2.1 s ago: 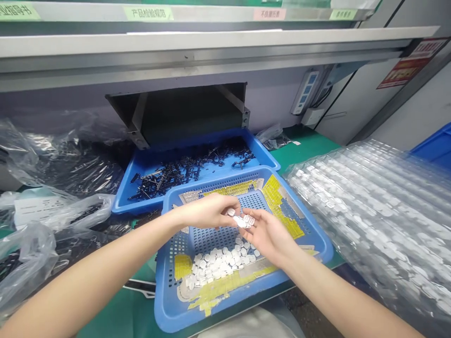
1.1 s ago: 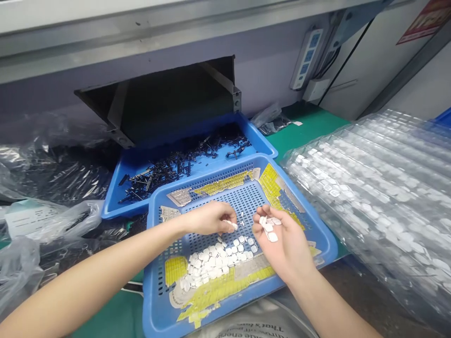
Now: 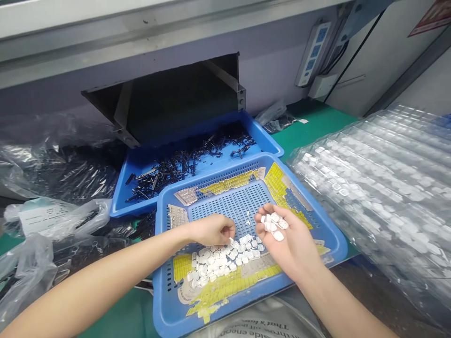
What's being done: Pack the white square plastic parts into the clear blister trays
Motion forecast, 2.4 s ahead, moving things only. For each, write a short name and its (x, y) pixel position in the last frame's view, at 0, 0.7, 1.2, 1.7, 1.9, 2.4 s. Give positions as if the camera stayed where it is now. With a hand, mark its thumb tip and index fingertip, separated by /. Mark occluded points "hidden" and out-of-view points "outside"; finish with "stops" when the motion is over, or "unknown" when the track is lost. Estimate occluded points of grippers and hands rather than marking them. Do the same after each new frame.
handful of white square plastic parts: (274, 224) (274, 224) (273, 224) (276, 221) (282, 223) (285, 219)
left hand: (230, 241)/(230, 241) (237, 253)/(240, 246) (242, 252)/(250, 244) (245, 226)/(251, 223) (283, 215)/(294, 208) unknown
right hand: (270, 207)/(269, 207) (271, 207)/(271, 209) (271, 206)/(271, 207) (275, 205)/(275, 204) (283, 202)/(281, 201) (288, 203)/(284, 200)

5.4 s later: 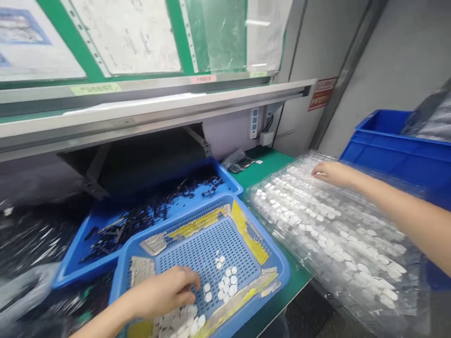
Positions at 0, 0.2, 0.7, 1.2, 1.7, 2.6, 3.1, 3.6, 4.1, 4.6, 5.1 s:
handful of white square plastic parts: hidden hidden (207, 301) (199, 276) (213, 259) (225, 248) (233, 247) (232, 248) (234, 248) (248, 247) (245, 253)
left hand: (193, 293)/(198, 292) (180, 322)/(191, 285) (188, 337)/(198, 293) (182, 272)/(190, 267) (194, 262)/(200, 249) (226, 261)/(224, 253) (227, 257)/(223, 255) (222, 259)/(217, 257) (212, 261)/(213, 257) (215, 245)/(218, 238) (198, 278)/(202, 270)

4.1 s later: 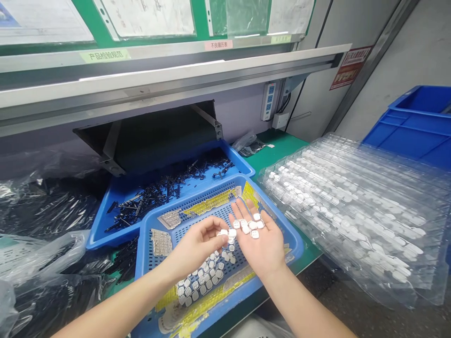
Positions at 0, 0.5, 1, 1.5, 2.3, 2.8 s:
handful of white square plastic parts: (248, 226) (261, 226) (259, 231) (242, 232) (248, 238) (230, 237)
left hand: (228, 235)/(229, 232) (229, 222)/(232, 216) (212, 251)/(215, 244) (233, 217)/(234, 205) (208, 246)/(209, 246) (232, 225)/(238, 222)
right hand: (259, 210)/(248, 201) (266, 212)/(262, 210) (259, 214)/(256, 213) (243, 215)/(239, 212) (241, 221)/(240, 218) (232, 221)/(230, 221)

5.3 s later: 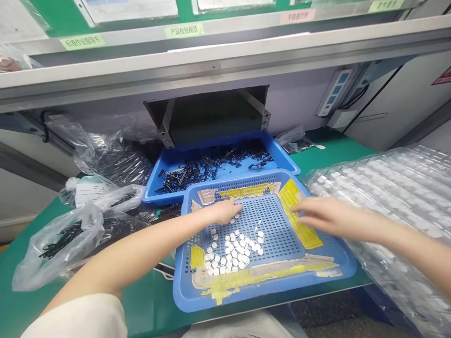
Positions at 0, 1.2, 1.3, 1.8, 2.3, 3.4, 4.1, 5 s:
handful of white square plastic parts: hidden (233, 262) (234, 257) (245, 232) (253, 232) (258, 229) (265, 230) (256, 226)
left hand: (227, 217)/(237, 214) (223, 270)/(232, 245) (226, 262)/(232, 242) (230, 221)/(229, 216) (229, 217)/(226, 213) (237, 218)/(234, 216) (239, 220)/(235, 217) (246, 222)/(245, 222)
right hand: (287, 215)/(283, 215) (230, 249)/(229, 245) (227, 237)/(225, 245) (242, 214)/(238, 221) (258, 227)/(246, 210) (262, 228)/(254, 212) (265, 219)/(253, 210) (259, 226)/(254, 213)

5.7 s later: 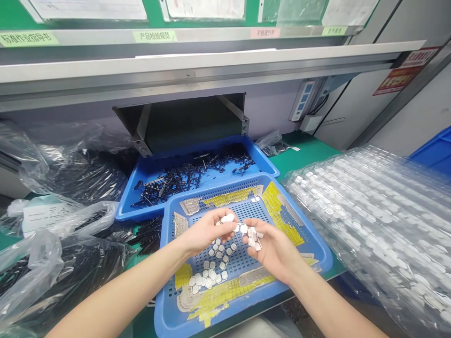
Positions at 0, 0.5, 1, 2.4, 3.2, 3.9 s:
handful of white square plastic parts: (251, 236) (249, 232) (248, 236) (269, 232) (269, 230) (277, 229)
left hand: (239, 224)/(237, 225) (245, 231)/(254, 219) (245, 223)/(254, 219) (235, 265)/(226, 245) (271, 220)/(276, 210) (240, 264)/(243, 267)
right hand: (250, 225)/(246, 222) (246, 224)/(244, 237) (247, 222)/(243, 228) (266, 214)/(267, 217) (269, 213)/(266, 210) (275, 212)/(278, 212)

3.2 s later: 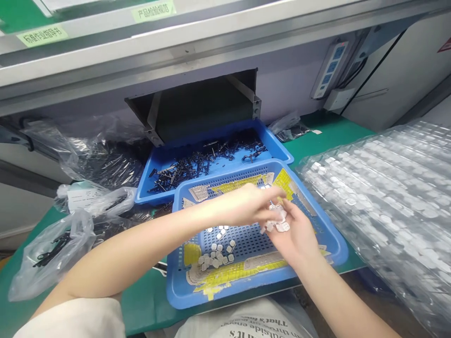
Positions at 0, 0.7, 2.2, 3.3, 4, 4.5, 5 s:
small handful of white square plastic parts: hidden hidden hidden hidden (235, 218) (244, 213) (239, 225)
left hand: (278, 208)/(285, 198) (246, 249)/(249, 252) unknown
right hand: (279, 202)/(275, 198) (285, 200)/(288, 200) (410, 127)/(406, 127) unknown

